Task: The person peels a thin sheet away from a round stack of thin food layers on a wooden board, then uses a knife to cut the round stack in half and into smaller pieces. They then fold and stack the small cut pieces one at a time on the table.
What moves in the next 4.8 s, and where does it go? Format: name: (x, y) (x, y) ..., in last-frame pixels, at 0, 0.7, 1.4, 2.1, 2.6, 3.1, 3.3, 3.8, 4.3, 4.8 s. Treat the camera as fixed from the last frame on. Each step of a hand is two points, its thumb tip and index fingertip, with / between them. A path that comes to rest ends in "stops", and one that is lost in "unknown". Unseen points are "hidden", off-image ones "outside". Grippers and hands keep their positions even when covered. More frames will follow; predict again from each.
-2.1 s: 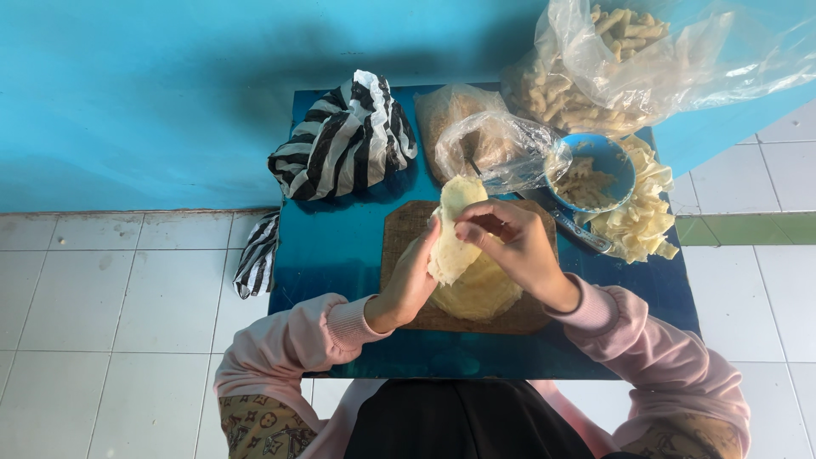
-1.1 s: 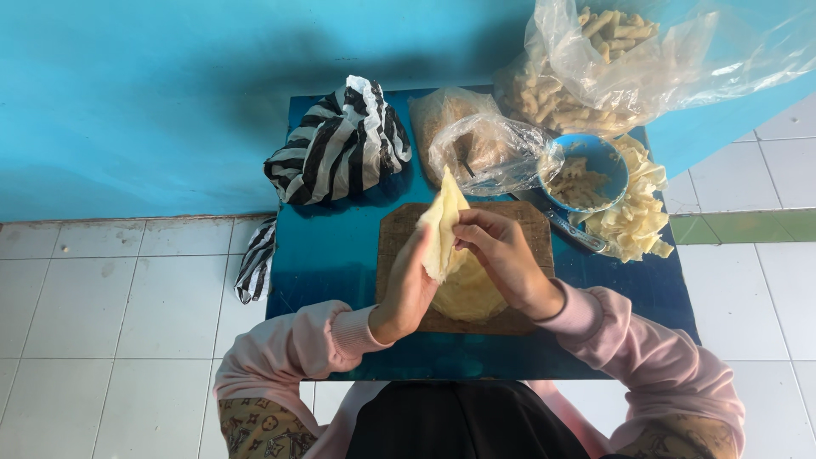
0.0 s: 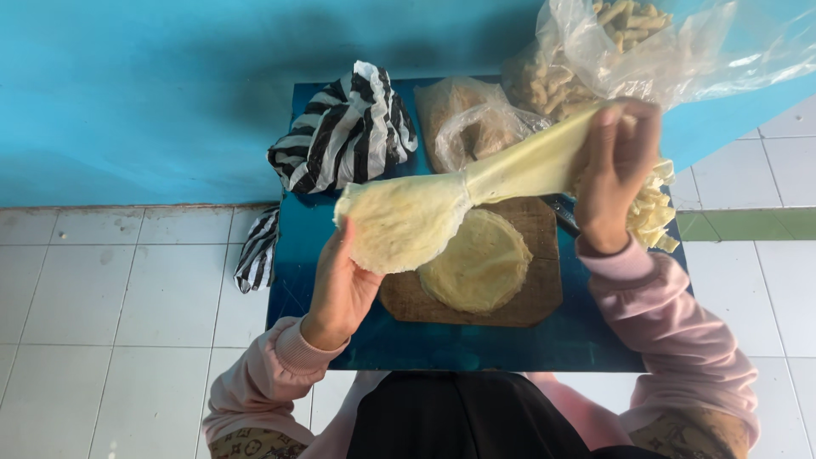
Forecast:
thin pale yellow pastry sheet: (542, 163) (479, 296) (467, 262) stops
thin pale yellow pastry sheet: (402, 223) (360, 236) (414, 232) (465, 197) (457, 203) (466, 208) (461, 211) (502, 183) (575, 156) (492, 205)
thin pale yellow pastry sheet: (398, 226) (359, 239) (413, 234) (461, 200) (453, 203) (459, 207) (451, 208) (451, 198) (433, 222) (375, 194)
left hand: (342, 220)/(379, 202) (312, 240)/(345, 216) (379, 223)/(409, 208) (459, 226)/(475, 206) (446, 219)/(466, 214) (445, 213)/(461, 195) (449, 215)/(467, 205) (427, 208)/(448, 199) (389, 225)/(412, 213) (350, 203)/(364, 179)
right hand: (610, 118)/(607, 117) (473, 247)/(469, 237) (468, 243)/(476, 220) (478, 221)/(477, 209) (458, 236)/(461, 205) (483, 210)/(472, 201) (478, 219)/(471, 206) (536, 159)/(521, 154) (624, 123)/(613, 118) (516, 195)/(504, 178)

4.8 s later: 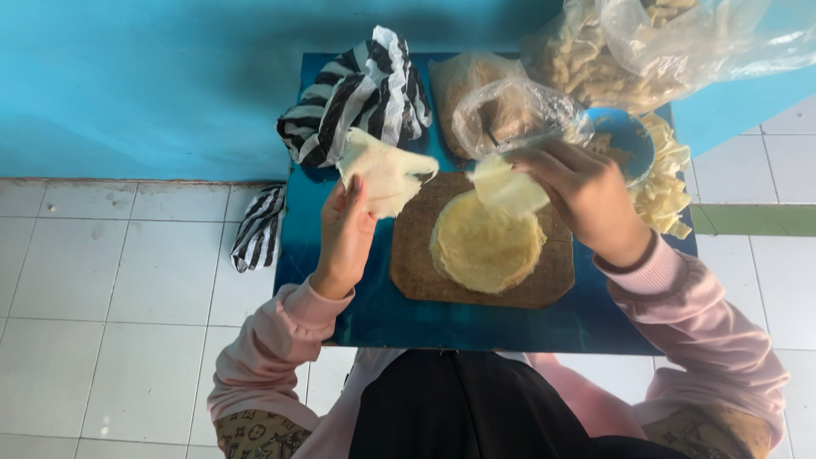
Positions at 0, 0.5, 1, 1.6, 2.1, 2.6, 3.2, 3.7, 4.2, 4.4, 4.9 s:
thin pale yellow pastry sheet: (510, 186) (492, 294) (487, 246) (483, 247) (484, 277) hidden hidden hidden hidden hidden hidden
thin pale yellow pastry sheet: (384, 173) (395, 174) (392, 178) (398, 180) (476, 210) (486, 234) (487, 242) (485, 245) (485, 245) (485, 245) hidden
kitchen knife: (583, 203) (583, 203) (583, 203) (583, 203) (583, 203) (583, 203) (583, 203) (583, 203) (585, 209) (589, 215) (542, 252)
left hand: (359, 181)/(373, 157) (366, 178)/(384, 162) (369, 180)/(385, 164) (374, 183)/(391, 166) (448, 184)/(468, 177) (456, 243)/(477, 245) (453, 286)/(470, 267) (449, 305)/(470, 266) (443, 263)/(426, 187) (445, 268)/(430, 188) (459, 291)/(442, 190)
right hand: (532, 178)/(521, 160) (499, 254)/(487, 235) (486, 210)/(488, 198) (466, 224)/(457, 213) (511, 182)/(476, 179) (530, 259)/(509, 241) (530, 279)/(509, 255) (595, 219)/(595, 206) (591, 220)/(608, 208) (603, 241)/(612, 231) (574, 282)/(562, 251)

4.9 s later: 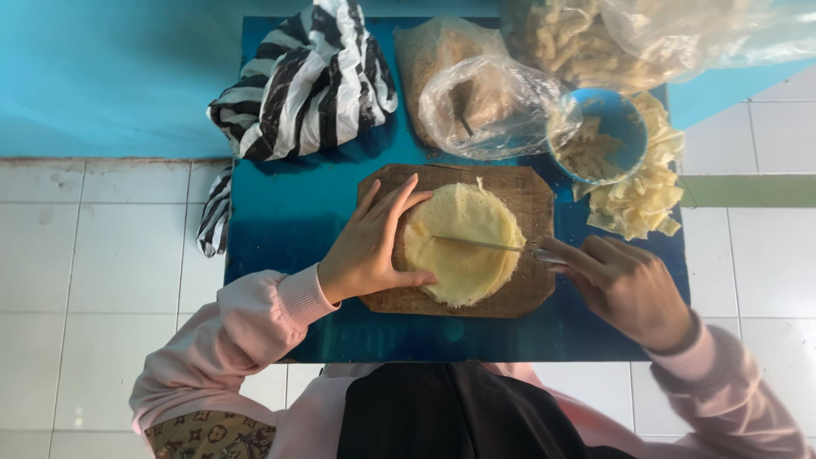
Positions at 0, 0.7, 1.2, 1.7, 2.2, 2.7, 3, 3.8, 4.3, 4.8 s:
kitchen knife: (523, 249) (509, 255) (512, 260) (501, 264) (502, 265) (494, 265) (506, 261) (535, 257) (512, 253) (489, 248)
left hand: (435, 286)/(413, 178) (440, 274)/(469, 216) (446, 291)/(469, 224) (465, 292)/(477, 240) (468, 294)/(475, 239) (463, 294)/(471, 244) (462, 287)/(470, 244) (462, 284)/(465, 243) (466, 287)/(477, 228) (441, 290)/(421, 181)
right hand: (557, 274)/(545, 241) (562, 277)/(527, 245) (549, 274)/(532, 260) (526, 282)/(536, 272) (535, 283)/(521, 268) (528, 279)/(518, 266) (534, 281)/(523, 265) (596, 282)/(592, 265) (623, 296)/(631, 287) (517, 262)/(518, 251)

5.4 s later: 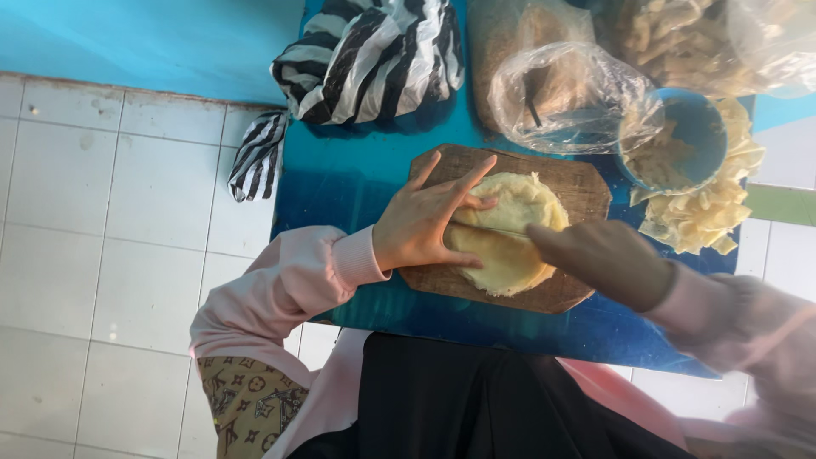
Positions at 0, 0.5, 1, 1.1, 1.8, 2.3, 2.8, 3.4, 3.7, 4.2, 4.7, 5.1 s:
half-round stack of pastry sheets: hidden hidden hidden (514, 205) (515, 198) (503, 181) (524, 219) (515, 193) (508, 190) (510, 238) (539, 194) (513, 233)
kitchen knife: (520, 235) (524, 236) (577, 246) (649, 253) (637, 249) (632, 244) (635, 242) (641, 240) stops
left hand: (483, 270)/(489, 158) (481, 273)/(488, 161) (477, 271)/(490, 163) (477, 261)/(489, 159) (514, 191)/(507, 163) (508, 171)/(510, 139) (523, 214)/(540, 162) (486, 203)/(500, 158) (479, 199)/(491, 151) (500, 241)/(516, 126) (526, 247)/(535, 163) (480, 229)/(476, 210)
right hand: (560, 251)/(537, 229) (561, 249)/(553, 239) (638, 280)/(646, 265) (668, 288)/(692, 257) (611, 260)/(640, 275) (600, 249)/(636, 274) (549, 216)/(534, 177) (549, 195)/(531, 180) (545, 211)/(528, 178) (539, 267)/(515, 217) (554, 210)/(558, 174) (561, 223)/(559, 203)

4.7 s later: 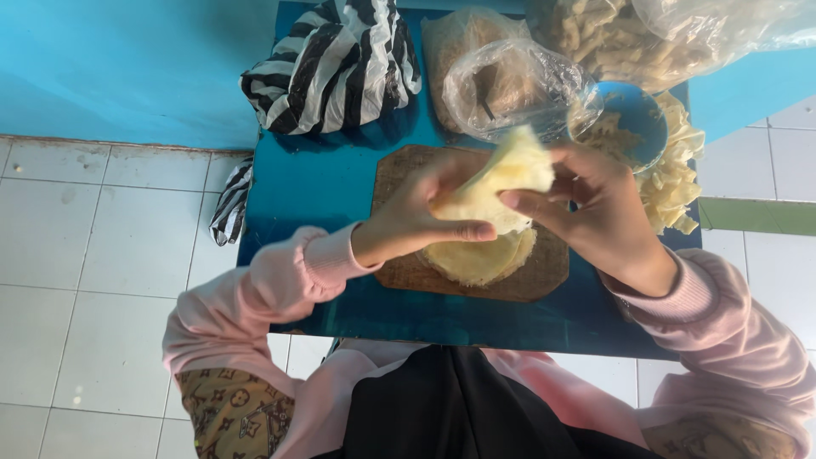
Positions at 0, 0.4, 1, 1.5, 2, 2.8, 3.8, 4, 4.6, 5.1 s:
stack of thin round pastry sheets: (479, 259) (479, 259) (479, 259) (479, 259) (434, 266) (434, 241) (435, 219) stops
half-round stack of pastry sheets: (500, 187) (485, 239) (475, 252) (476, 251) (435, 265) (436, 242) (435, 218) stops
kitchen knife: (584, 186) (584, 186) (584, 186) (584, 186) (584, 186) (584, 186) (584, 186) (584, 186) (605, 253) (426, 139)
wooden cutting board: (471, 223) (471, 223) (471, 223) (471, 223) (443, 243) (462, 247) (463, 227) stops
left hand: (493, 238)/(494, 163) (452, 235)/(448, 221) (442, 236)/(433, 226) (427, 321)/(434, 239) (363, 280)/(337, 230) (376, 320)/(396, 210) (413, 275)/(415, 190) (420, 262)/(407, 175) (427, 286)/(383, 163) (441, 292)/(399, 170)
right hand: (516, 203)/(516, 169) (530, 226)/(526, 209) (514, 253)/(530, 243) (559, 202)/(555, 169) (518, 233)/(526, 208) (514, 367)/(520, 274) (598, 272)/(615, 241) (580, 286)/(625, 256) (639, 335)/(642, 325) (534, 275)/(532, 244)

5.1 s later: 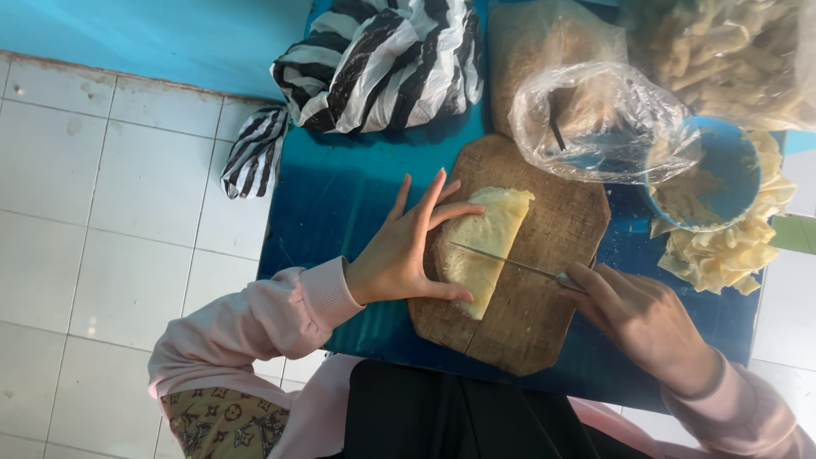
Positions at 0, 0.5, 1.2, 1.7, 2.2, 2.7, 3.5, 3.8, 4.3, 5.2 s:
kitchen knife: (548, 274) (541, 275) (528, 281) (520, 288) (514, 288) (512, 284) (516, 285) (507, 279) stops
left hand: (468, 304)/(441, 172) (467, 310)/(443, 179) (463, 321)/(445, 191) (462, 325)/(444, 200) (465, 305)/(477, 226) (474, 306)/(493, 242) (476, 302)/(497, 241) (475, 302)/(496, 239) (474, 296)/(489, 238) (472, 296)/(486, 239)
right hand: (567, 297)/(572, 266) (563, 303)/(564, 267) (557, 314)/(548, 276) (546, 326)/(540, 286) (551, 317)/(542, 293) (540, 316)/(538, 299) (550, 318)/(547, 299) (535, 318)/(533, 292) (550, 315)/(541, 294) (549, 311)/(541, 292)

